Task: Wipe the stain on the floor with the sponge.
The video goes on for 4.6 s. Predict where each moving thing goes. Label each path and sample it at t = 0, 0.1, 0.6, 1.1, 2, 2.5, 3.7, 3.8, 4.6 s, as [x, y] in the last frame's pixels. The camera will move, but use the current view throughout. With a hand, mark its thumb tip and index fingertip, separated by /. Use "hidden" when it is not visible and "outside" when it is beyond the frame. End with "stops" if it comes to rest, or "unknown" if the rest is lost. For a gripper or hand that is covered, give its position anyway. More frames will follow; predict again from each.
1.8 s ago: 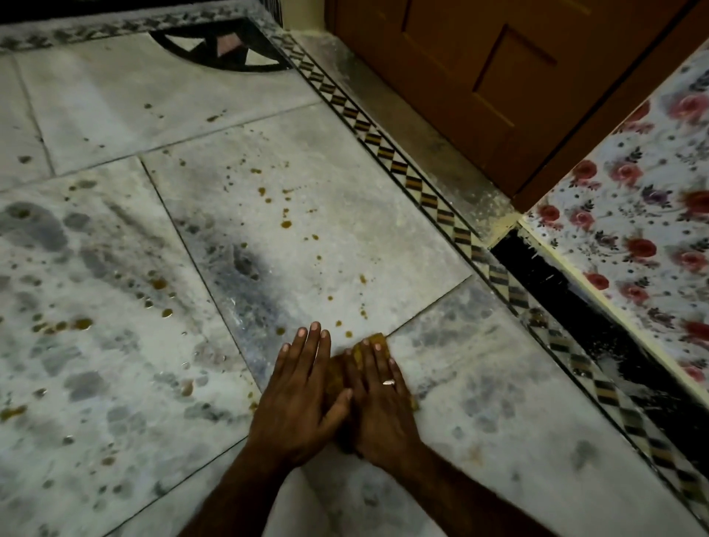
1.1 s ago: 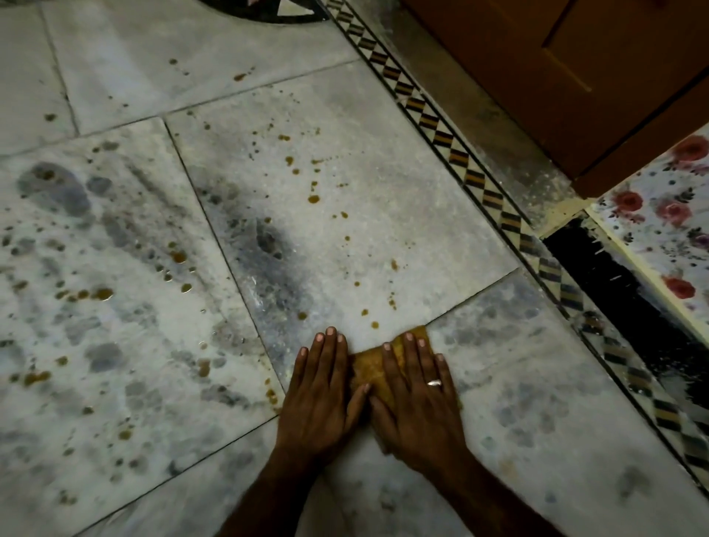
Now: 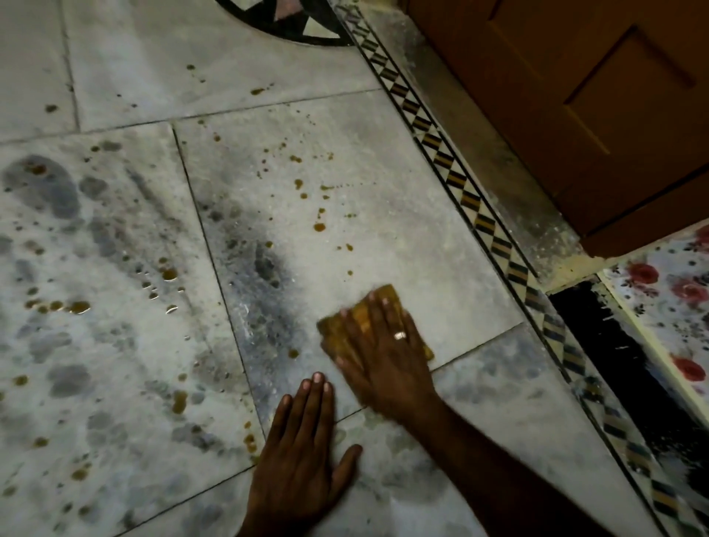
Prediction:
yellow-brown patterned sponge cloth: [374, 335] [392, 363] [369, 356] [304, 369] [234, 449] [184, 477] [136, 491] [160, 453] outside
left hand: [352, 444]/[324, 387] [351, 441]/[323, 386] [347, 435]/[320, 383] [295, 452]/[254, 409] outside/[100, 530] outside outside outside outside
right hand: [345, 353]/[351, 309] [370, 388]/[373, 340] [344, 381]/[346, 334] [277, 392]/[280, 343] [203, 491]/[195, 427] [155, 531]/[143, 466] outside/[88, 496] [147, 498]/[121, 447] outside

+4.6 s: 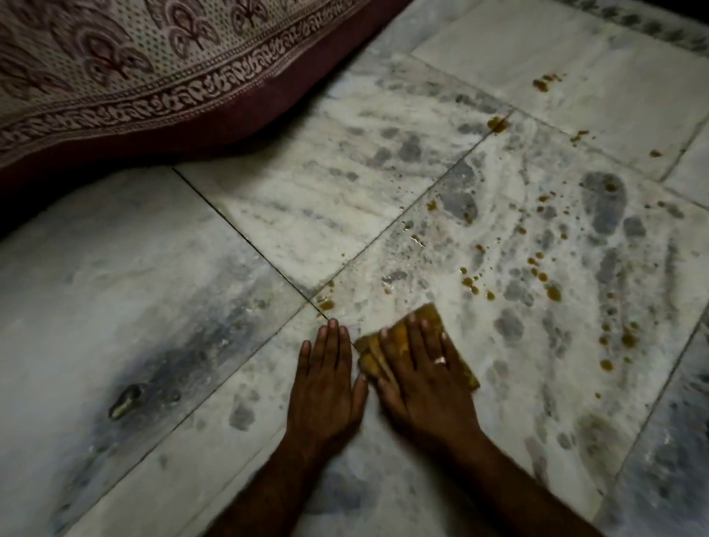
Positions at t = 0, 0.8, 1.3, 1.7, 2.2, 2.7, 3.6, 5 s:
yellow-brown patterned sponge cloth: [415, 359] [401, 290] [385, 284] [354, 303] [381, 276] [410, 299] [430, 254] [409, 189]
left hand: [363, 374]/[341, 333] [312, 328]/[296, 293] [294, 311]/[282, 277] [294, 312]/[284, 274] [301, 310]/[287, 281] [309, 297]/[293, 278] [348, 251]/[332, 223] [365, 220]/[351, 193]
right hand: [385, 374]/[394, 330] [369, 288]/[384, 252] [360, 293]/[360, 260] [337, 326]/[324, 290] [361, 289]/[355, 257] [391, 316]/[389, 285] [410, 267]/[412, 235] [388, 194]/[389, 172]

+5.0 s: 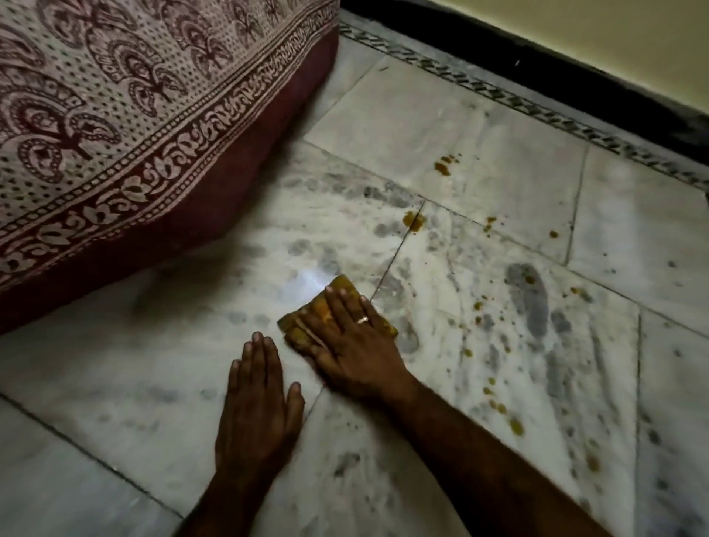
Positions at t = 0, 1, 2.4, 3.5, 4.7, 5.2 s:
yellow-brown patterned sponge cloth: [337, 328] [414, 439] outside [605, 479] outside outside
left hand: [291, 384]/[264, 344] [344, 417]/[321, 375] [458, 482]/[435, 423] [539, 460]/[528, 411] [601, 520]/[580, 463] [674, 533]/[634, 465]
right hand: [313, 343]/[308, 307] [381, 459]/[379, 410] outside [574, 478]/[582, 439] outside/[669, 532] outside

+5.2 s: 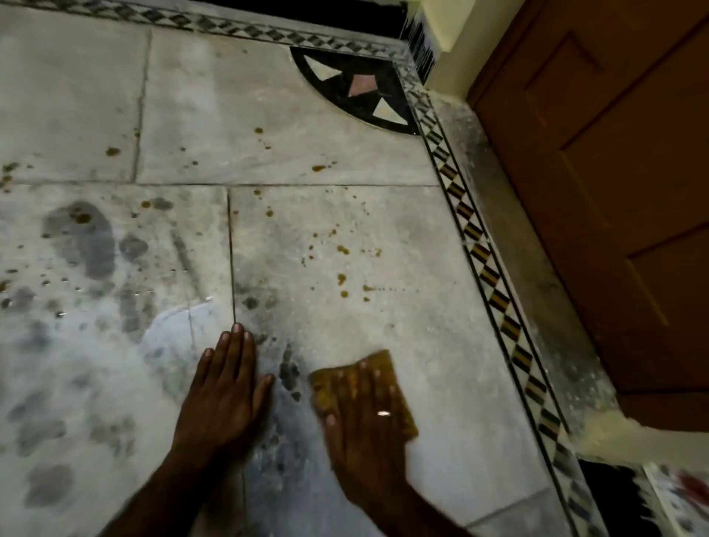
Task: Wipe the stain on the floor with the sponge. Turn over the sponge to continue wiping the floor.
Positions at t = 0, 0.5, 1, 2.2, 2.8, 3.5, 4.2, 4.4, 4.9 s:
yellow-brown patterned sponge cloth: [362, 403] [383, 384] [410, 372] [354, 361] [367, 374] [442, 308] [394, 336] [394, 352] [382, 357]
left hand: [266, 375]/[242, 337] [305, 346]/[287, 308] [303, 346]/[286, 309] [309, 347]/[296, 317] [354, 339]/[362, 296] [415, 335]/[422, 298] [374, 345]/[370, 242] [365, 352]/[370, 276] [364, 351]/[362, 318]
right hand: [335, 414]/[349, 378] [357, 388]/[375, 357] [388, 372]/[405, 346] [334, 387]/[350, 369] [401, 327]/[399, 335] [528, 222]/[502, 236] [434, 338]/[433, 301] [431, 330]/[433, 303] [412, 349]/[424, 328]

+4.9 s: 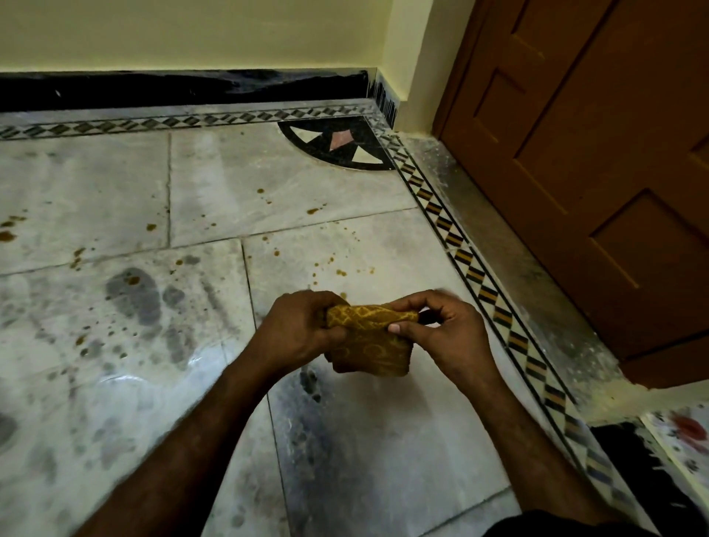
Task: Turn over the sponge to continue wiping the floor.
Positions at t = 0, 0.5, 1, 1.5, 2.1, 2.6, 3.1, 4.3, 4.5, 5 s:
yellow-brown patterned sponge cloth: [369, 338] [356, 351] [358, 347] [371, 329] [363, 288] [349, 277] [325, 280] [342, 270] [327, 240] [271, 249]
left hand: [353, 333]/[350, 312] [325, 320]/[316, 304] [313, 334]/[299, 312] [300, 325]/[285, 300] [297, 323]/[282, 299] [296, 302]/[279, 278] [293, 303]/[277, 279] [298, 289]/[277, 268] [296, 290]/[275, 269] [248, 319]/[231, 298]
right hand: [392, 329]/[397, 309] [361, 333]/[364, 317] [339, 361]/[346, 326] [355, 339]/[363, 310] [345, 294]/[357, 270] [331, 280]/[344, 253] [310, 289]/[311, 261] [333, 282]/[330, 255] [310, 246]/[315, 221] [255, 256]/[256, 231]

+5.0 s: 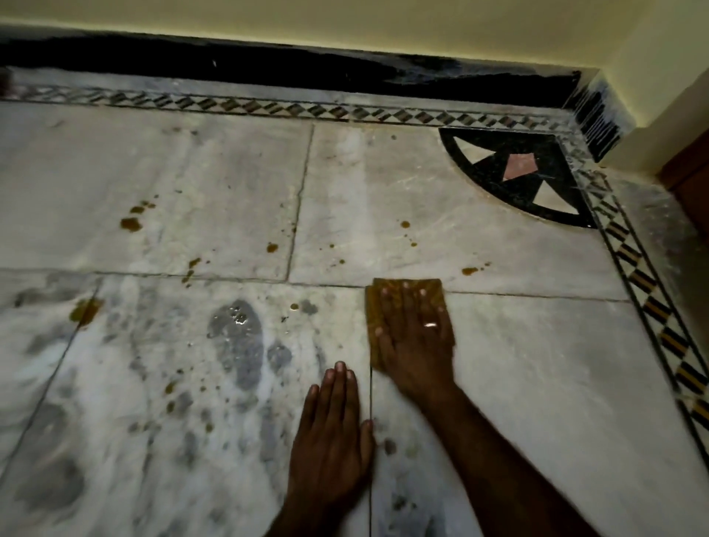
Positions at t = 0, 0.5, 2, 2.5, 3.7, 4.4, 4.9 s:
yellow-brown patterned sponge cloth: [409, 322] [362, 350] [330, 372] [296, 401] [139, 416] [122, 380] [74, 383]
left hand: [361, 421]/[344, 378] [320, 432]/[295, 389] [279, 458]/[253, 408] [213, 460]/[169, 428] [70, 452]/[43, 419] [19, 464]/outside outside
right hand: [386, 327]/[394, 289] [341, 362]/[343, 321] [314, 393]/[313, 346] [290, 429]/[271, 376] [127, 448]/[96, 413] [116, 409]/[81, 374] [70, 415]/[26, 385]

